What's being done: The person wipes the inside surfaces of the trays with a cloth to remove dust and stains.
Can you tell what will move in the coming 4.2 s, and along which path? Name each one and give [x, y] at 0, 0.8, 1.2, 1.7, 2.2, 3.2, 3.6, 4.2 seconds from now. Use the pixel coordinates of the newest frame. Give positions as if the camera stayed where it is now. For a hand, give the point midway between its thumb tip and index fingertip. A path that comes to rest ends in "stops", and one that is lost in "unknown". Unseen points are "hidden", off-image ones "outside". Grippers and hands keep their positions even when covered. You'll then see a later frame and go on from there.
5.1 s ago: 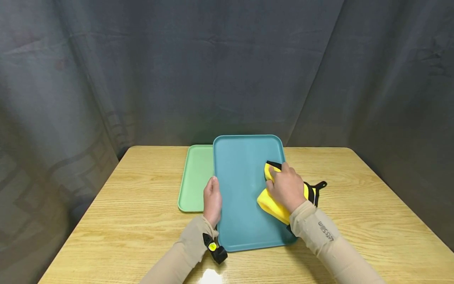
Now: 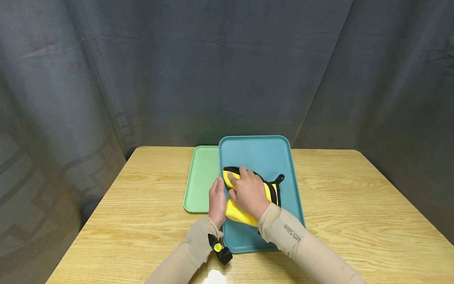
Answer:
yellow cloth with black trim: [249, 196] [248, 199] [249, 199] [251, 200] [256, 201] [265, 201] [269, 201] [274, 201]
right hand: [231, 182] [230, 185] [231, 185] [233, 186] [237, 186] [247, 185] [251, 185] [257, 185]

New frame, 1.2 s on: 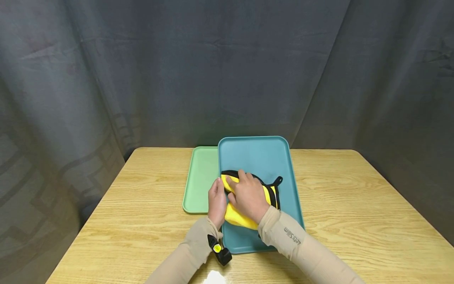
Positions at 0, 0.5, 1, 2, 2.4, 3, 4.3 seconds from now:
yellow cloth with black trim: [248, 200] [250, 200] [255, 201] [264, 201] [268, 201] [273, 201] hidden
right hand: [230, 186] [232, 187] [236, 187] [246, 185] [250, 185] [256, 185] unknown

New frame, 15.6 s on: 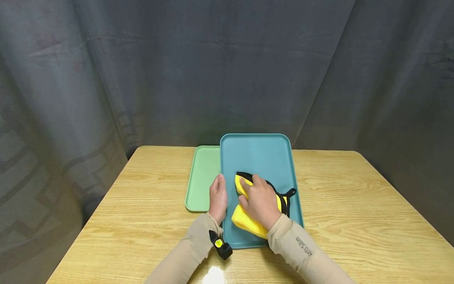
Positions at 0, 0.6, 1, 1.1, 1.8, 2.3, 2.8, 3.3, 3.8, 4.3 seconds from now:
yellow cloth with black trim: [259, 205] [255, 206] [251, 206] [250, 206] [248, 207] [249, 208] [249, 209] stops
right hand: [243, 188] [238, 189] [234, 190] [233, 190] [231, 191] [231, 192] stops

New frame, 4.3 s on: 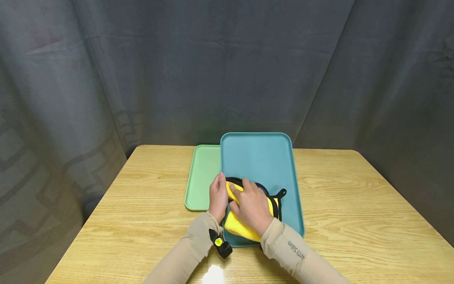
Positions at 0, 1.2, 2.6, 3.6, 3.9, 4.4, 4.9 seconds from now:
yellow cloth with black trim: [252, 209] [255, 210] [260, 210] [271, 210] [275, 211] [281, 211] [289, 211]
right hand: [234, 193] [237, 194] [242, 194] [256, 194] [260, 193] [266, 194] [274, 193]

